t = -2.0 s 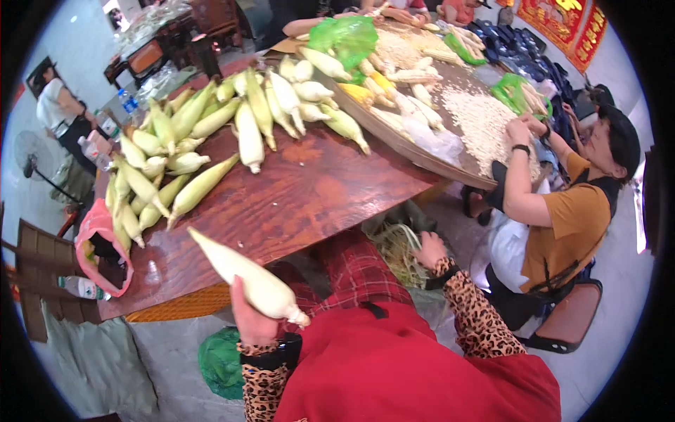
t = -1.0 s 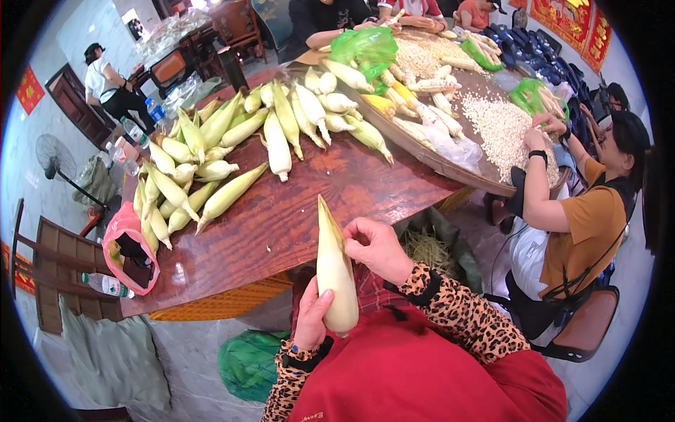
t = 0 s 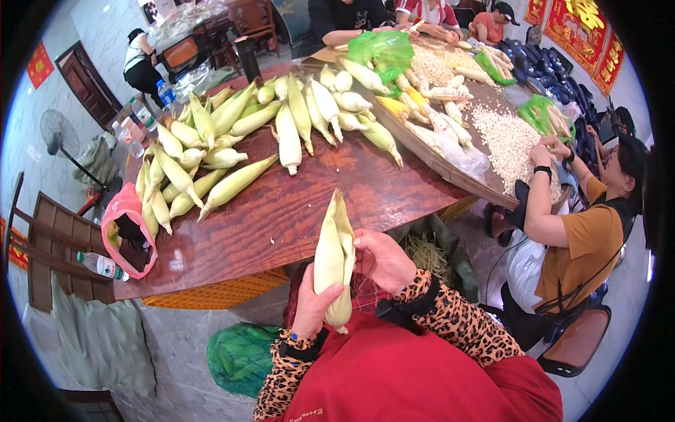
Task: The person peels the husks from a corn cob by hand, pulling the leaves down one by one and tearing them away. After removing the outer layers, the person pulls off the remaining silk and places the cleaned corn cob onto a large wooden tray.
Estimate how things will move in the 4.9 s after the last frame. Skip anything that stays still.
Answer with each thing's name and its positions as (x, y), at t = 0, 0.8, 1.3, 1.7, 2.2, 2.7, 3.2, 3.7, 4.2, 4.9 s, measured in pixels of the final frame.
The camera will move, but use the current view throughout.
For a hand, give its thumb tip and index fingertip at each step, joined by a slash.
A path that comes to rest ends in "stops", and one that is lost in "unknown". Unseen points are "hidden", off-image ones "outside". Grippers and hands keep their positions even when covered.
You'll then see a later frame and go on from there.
pale green ear of corn: (332, 266) (337, 273) (294, 271) (302, 279) (297, 285) (300, 258) (277, 262) (255, 241) (281, 238) (370, 197)
broad corn husk leaf: (347, 238) (353, 239) (356, 256) (312, 265) (297, 263) (349, 235) (372, 225) (426, 233) hidden hidden
left hand: (333, 280)/(330, 261) (341, 291)/(330, 269) (284, 272)/(293, 259) (282, 277)/(309, 264) (292, 290)/(297, 274) (315, 269)/(301, 253) (277, 260)/(273, 247) (256, 232)/(252, 231) (275, 233)/(270, 225) (384, 200)/(370, 197)
right hand: (356, 239)/(345, 238) (362, 229)/(360, 232) (380, 230)/(375, 227) (335, 278)/(321, 265) (324, 283)/(322, 279) (339, 256)/(336, 251) (376, 213)/(367, 216) (444, 229)/(438, 231) (415, 258)/(415, 248) (418, 227)/(412, 236)

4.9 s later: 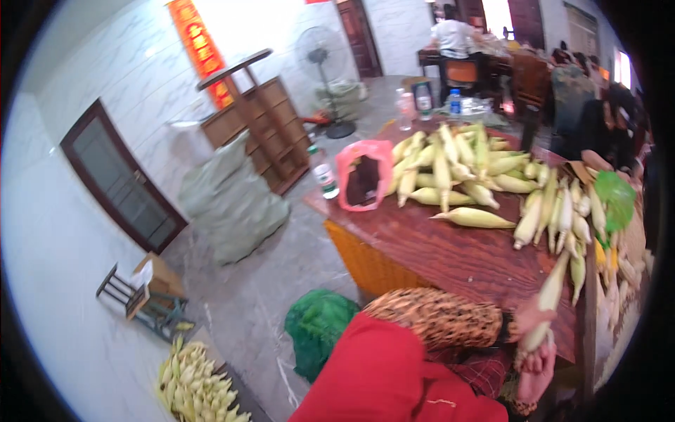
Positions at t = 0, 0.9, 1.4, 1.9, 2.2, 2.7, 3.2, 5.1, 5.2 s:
pale green ear of corn: (545, 306) (503, 315) (479, 290) (484, 313) (499, 317) (493, 321) (500, 323) (485, 328) (485, 328)
left hand: (551, 315)/(544, 306) (503, 323)/(504, 313) (483, 311)/(481, 309) (478, 298)/(494, 309) (489, 311)/(494, 307) (485, 318)/(489, 308) (496, 337)/(496, 315) (483, 324)/(486, 315) (481, 321)/(486, 314)
right hand: (554, 348)/(547, 350) (508, 355)/(509, 350) (505, 296)/(505, 291) (513, 320)/(508, 316) (515, 308)/(517, 305) (521, 317)/(514, 320) (508, 324)/(512, 328) (506, 317)/(507, 316) (506, 317)/(507, 316)

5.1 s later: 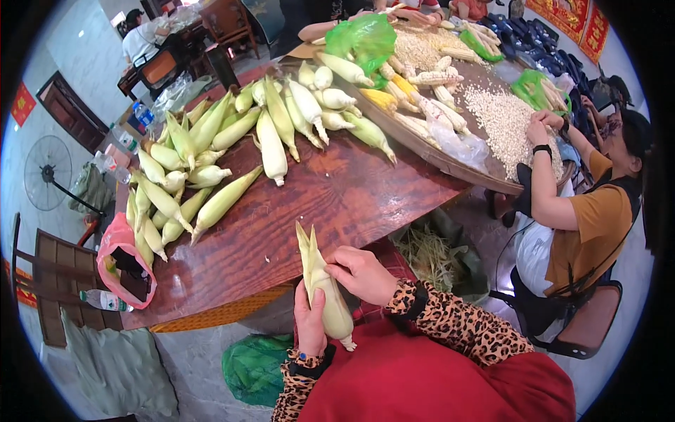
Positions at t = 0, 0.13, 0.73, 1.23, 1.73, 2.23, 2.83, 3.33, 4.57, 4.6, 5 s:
pale green ear of corn: (325, 291) (325, 291) (324, 291) (319, 296) (322, 297) (297, 293) (313, 294) (308, 290) (300, 294) (296, 295) (283, 300)
bunch of thin husk strips: hidden hidden hidden hidden hidden (353, 262) (337, 245) (321, 271) (334, 255) (340, 250) (397, 246)
left hand: (319, 289)/(316, 274) (314, 290)/(314, 275) (336, 298)/(322, 278) (287, 281)/(309, 266) (296, 288)/(311, 272) (303, 292)/(291, 275) (320, 294)/(304, 272) (323, 295)/(295, 274) (318, 294)/(294, 277) (314, 294)/(291, 278) (290, 297)/(279, 282)
right hand: (329, 268)/(330, 263) (330, 266)/(331, 261) (337, 261)/(335, 266) (337, 255)/(328, 251) (333, 277)/(332, 274) (355, 247)/(352, 249) (330, 278)/(327, 268) (329, 270)/(330, 263) (337, 261)/(335, 256) (343, 253)/(341, 250) (398, 218)/(398, 222)

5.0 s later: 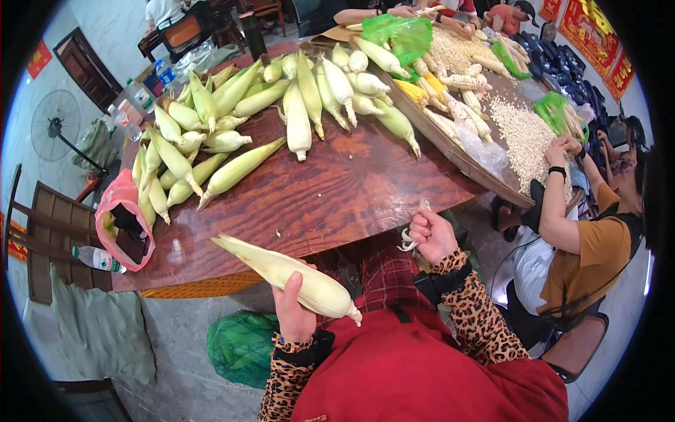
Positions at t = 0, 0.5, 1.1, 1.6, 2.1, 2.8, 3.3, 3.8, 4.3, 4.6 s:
pale green ear of corn: (291, 279) (316, 271) (294, 274) (311, 276) (310, 274) (315, 275) (314, 277) (314, 276) (311, 272) (305, 280)
bunch of thin husk strips: (410, 237) (338, 256) (398, 224) (320, 259) (353, 234) (344, 258) (353, 239) (347, 251) (337, 257) (398, 220)
left hand: (299, 275)/(288, 259) (335, 277)/(310, 254) (299, 275)/(279, 257) (323, 276)/(302, 253) (326, 275)/(294, 255) (319, 273)/(306, 254) (320, 276)/(299, 255) (320, 275)/(302, 255) (330, 276)/(306, 253) (300, 275)/(286, 256)
right hand: (414, 209)/(414, 213) (344, 268)/(341, 260) (396, 216)/(392, 215) (327, 273)/(320, 259) (361, 243)/(355, 232) (342, 268)/(339, 255) (364, 243)/(365, 234) (345, 263)/(343, 249) (339, 276)/(335, 258) (404, 211)/(400, 209)

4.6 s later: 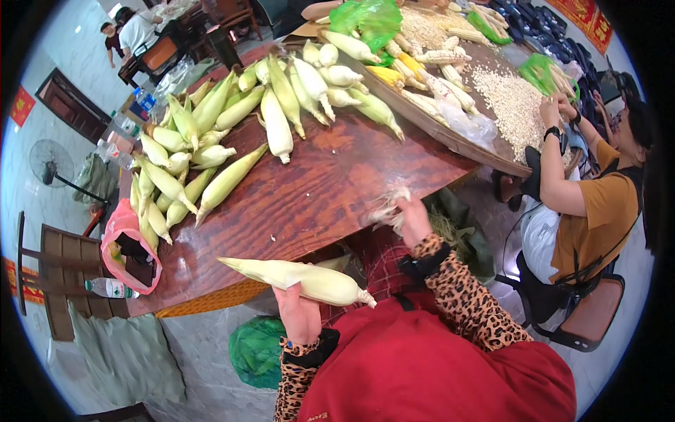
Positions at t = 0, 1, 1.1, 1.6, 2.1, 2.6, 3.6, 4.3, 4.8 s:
pale green ear of corn: (302, 281) (309, 274) (305, 273) (298, 274) (312, 274) (320, 272) (301, 273) (298, 273) (309, 279)
bunch of thin husk strips: (391, 209) (329, 264) (327, 261) (392, 208) (338, 270) (345, 267) (392, 211) (329, 261) (386, 240)
left hand: (295, 277)/(281, 260) (323, 275)/(301, 257) (324, 275)/(302, 257) (296, 273)/(282, 256) (323, 272)/(308, 261) (326, 269)/(311, 257) (315, 270)/(292, 256) (319, 272)/(293, 259) (305, 274)/(294, 260)
right hand: (396, 198)/(392, 197) (335, 277)/(330, 263) (335, 276)/(331, 262) (386, 204)/(382, 200) (339, 285)/(339, 268) (346, 282)/(344, 268) (400, 198)/(397, 196) (332, 284)/(329, 262) (380, 235)/(379, 237)

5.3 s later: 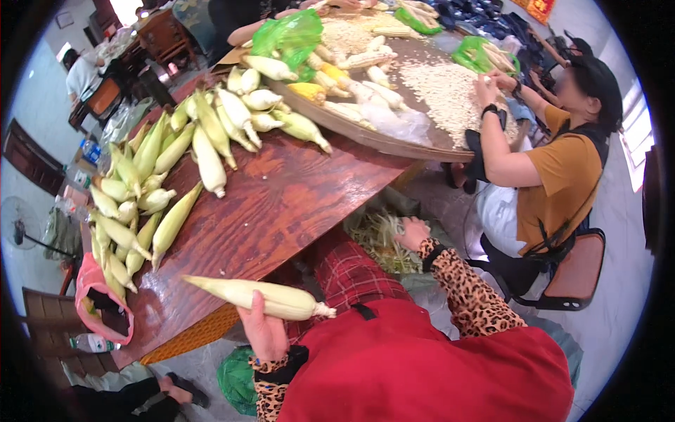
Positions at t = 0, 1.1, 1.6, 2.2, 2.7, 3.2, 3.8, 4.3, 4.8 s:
pale green ear of corn: (263, 296) (283, 285) (271, 293) (289, 289) (296, 282) (293, 290) (260, 309) (270, 300) (276, 291)
thin whitish corn husk leaf: hidden hidden hidden hidden (300, 256) (289, 255) (319, 279) (302, 264) (278, 285)
left hand: (255, 294)/(248, 281) (292, 289)/(273, 270) (268, 292)/(258, 276) (310, 293)/(285, 276) (302, 294)/(281, 267) (304, 300)/(282, 277) (257, 313)/(252, 286) (248, 296)/(265, 278) (255, 298)/(260, 274)
right hand: (398, 233)/(405, 218) (317, 289)/(319, 288) (384, 226)/(380, 225) (292, 283)/(296, 272) (310, 260)/(306, 265) (295, 261)/(294, 261) (325, 236)/(326, 240) (300, 274)/(287, 255) (285, 298)/(291, 285)

